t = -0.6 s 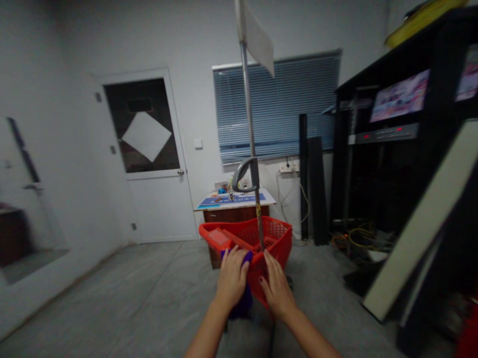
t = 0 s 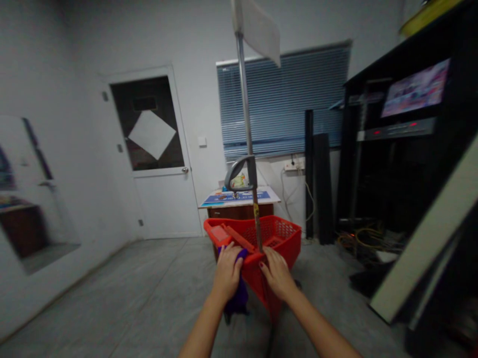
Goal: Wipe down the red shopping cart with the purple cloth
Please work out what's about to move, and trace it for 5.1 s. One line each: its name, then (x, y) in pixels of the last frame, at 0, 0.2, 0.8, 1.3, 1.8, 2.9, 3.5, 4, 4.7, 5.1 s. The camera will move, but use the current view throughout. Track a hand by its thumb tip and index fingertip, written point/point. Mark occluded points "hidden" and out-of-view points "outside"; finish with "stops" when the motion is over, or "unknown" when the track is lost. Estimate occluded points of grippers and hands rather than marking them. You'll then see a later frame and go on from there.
red shopping cart: (262, 249) (265, 251) (270, 257) (275, 262) (275, 263) (275, 265) (275, 263) (273, 264) stops
purple cloth: (238, 284) (230, 286) (216, 277) (208, 274) (206, 273) (203, 274) (226, 260) (222, 276) (218, 277) (224, 275)
left hand: (240, 258)/(245, 250) (231, 256)/(236, 250) (230, 263)/(235, 250) (226, 262)/(230, 248) (220, 257)/(221, 244) (220, 260)/(221, 245) (241, 268)/(248, 255) (250, 266)/(250, 253) (241, 268)/(245, 254) (248, 269)/(250, 256)
right hand: (262, 263)/(262, 248) (256, 269)/(257, 252) (248, 271)/(250, 253) (242, 275)/(244, 254) (239, 272)/(240, 252) (238, 272)/(239, 253) (253, 271)/(251, 254) (260, 276)/(257, 256) (264, 279)/(262, 258) (263, 279)/(263, 259)

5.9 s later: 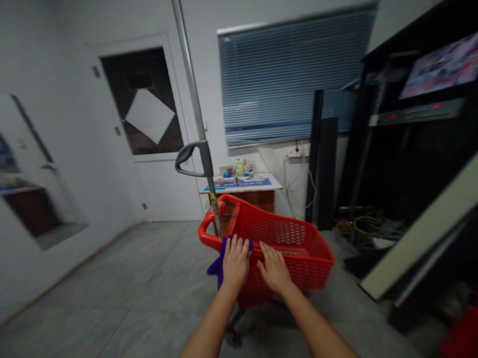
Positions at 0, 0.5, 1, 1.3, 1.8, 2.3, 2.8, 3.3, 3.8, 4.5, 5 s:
red shopping cart: (267, 248) (266, 249) (265, 250) (266, 250) (263, 249) (263, 250) (262, 251) (260, 249) (258, 249) stops
purple cloth: (223, 262) (221, 261) (219, 260) (226, 260) (218, 261) (219, 262) (222, 264) (228, 262) (232, 263) (234, 261) (241, 262)
left hand: (248, 250)/(249, 239) (247, 251)/(248, 241) (242, 250)/(245, 240) (251, 255)/(254, 244) (243, 252)/(246, 241) (244, 251)/(245, 241) (246, 252)/(247, 243) (252, 255)/(254, 247) (256, 257)/(258, 248) (258, 258)/(259, 249) (265, 261)/(266, 252)
right hand: (261, 261)/(260, 243) (263, 263)/(263, 246) (262, 262)/(262, 247) (268, 256)/(265, 248) (271, 257)/(267, 246) (270, 258)/(266, 246) (269, 258)/(266, 247) (276, 262)/(272, 252) (274, 263)/(270, 254) (277, 265)/(273, 252) (281, 269)/(276, 257)

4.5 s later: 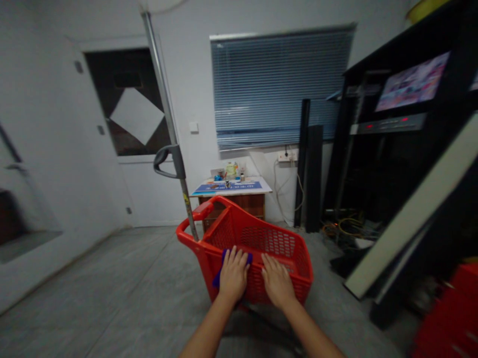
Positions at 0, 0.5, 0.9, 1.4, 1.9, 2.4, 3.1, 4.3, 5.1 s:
purple cloth: (222, 267) (230, 268) (232, 270) (232, 271) (231, 274) (230, 272) (227, 264) (230, 269) (235, 273)
left hand: (246, 263)/(248, 254) (254, 266)/(255, 257) (256, 268)/(257, 258) (256, 269)/(257, 259) (255, 270)/(257, 261) (255, 268)/(256, 259) (247, 263)/(247, 256) (253, 267)/(255, 259) (260, 272)/(261, 264)
right hand: (265, 270)/(262, 256) (269, 273)/(265, 261) (269, 275)/(263, 262) (266, 276)/(262, 261) (273, 283)/(269, 267) (272, 282)/(267, 266) (278, 284)/(273, 268) (273, 285)/(270, 267) (277, 289)/(274, 272)

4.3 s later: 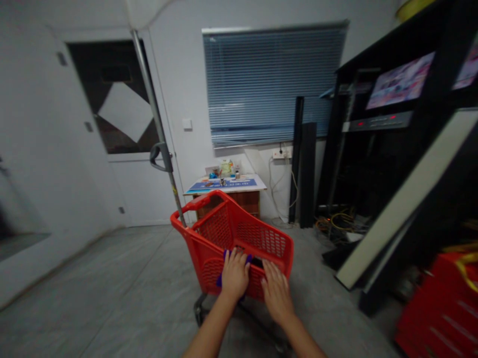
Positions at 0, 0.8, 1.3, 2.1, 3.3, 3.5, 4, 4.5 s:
purple cloth: (224, 266) (229, 270) (226, 267) (229, 269) (231, 271) (239, 278) (215, 279) (216, 275)
left hand: (246, 263)/(248, 256) (253, 267)/(254, 260) (248, 267)/(250, 259) (243, 275)/(247, 264) (246, 276)/(250, 266) (246, 280)/(251, 270) (228, 276)/(233, 269) (224, 280)/(229, 272)
right hand: (266, 279)/(263, 263) (269, 283)/(267, 267) (268, 286)/(266, 269) (257, 285)/(254, 270) (270, 275)/(266, 262) (267, 278)/(264, 265) (248, 275)/(244, 272) (243, 276)/(238, 269)

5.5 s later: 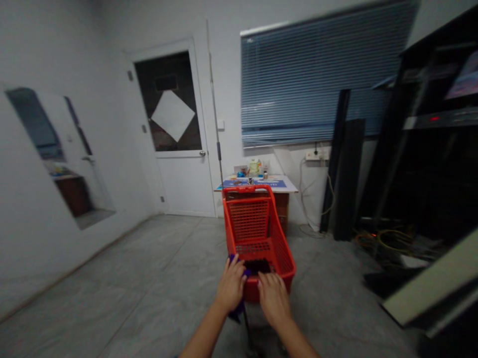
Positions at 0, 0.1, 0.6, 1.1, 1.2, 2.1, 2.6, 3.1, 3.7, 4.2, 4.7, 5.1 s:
purple cloth: (238, 286) (233, 284) (241, 285) (243, 280) (235, 275) (234, 277) (232, 280) (236, 281) (231, 272) (232, 271) (232, 271) (240, 281)
left hand: (243, 275)/(247, 268) (237, 273)/(243, 265) (243, 276)/(247, 268) (246, 279)/(248, 268) (242, 280)/(246, 267) (252, 281)/(255, 268) (251, 282)/(256, 269) (241, 278)/(246, 268) stops
right hand: (261, 281)/(258, 273) (258, 283)/(254, 271) (267, 282)/(262, 267) (267, 283)/(261, 266) (265, 283)/(259, 266) (267, 281)/(263, 263) (266, 282)/(262, 265) (265, 286)/(261, 269) (265, 285)/(261, 268) (267, 285)/(263, 267) stops

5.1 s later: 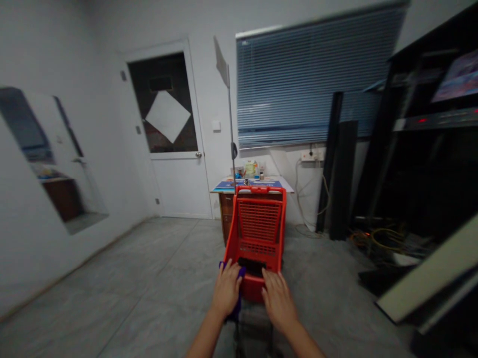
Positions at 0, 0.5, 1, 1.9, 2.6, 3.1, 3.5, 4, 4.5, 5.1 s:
red shopping cart: (255, 245) (256, 245) (255, 243) (256, 244) (257, 243) (257, 245) (257, 246) (258, 245) (266, 245) (277, 247)
purple cloth: (237, 283) (240, 286) (233, 280) (239, 285) (245, 299) (249, 299) (246, 289) (243, 290) (234, 299) (242, 302)
left hand: (239, 277)/(243, 267) (241, 279)/(246, 269) (249, 281)/(252, 269) (241, 279)/(246, 270) (248, 279)/(252, 270) (250, 279)/(253, 272) (252, 282)/(255, 272) (246, 283)/(249, 272) (239, 278)/(243, 266) (242, 277)/(246, 267)
right hand: (265, 289)/(262, 270) (263, 289)/(260, 271) (262, 291)/(260, 271) (261, 294)/(260, 275) (267, 286)/(261, 266) (267, 287)/(262, 266) (266, 276)/(261, 262) (266, 273)/(262, 262) (254, 277)/(251, 263) (256, 280)/(252, 263)

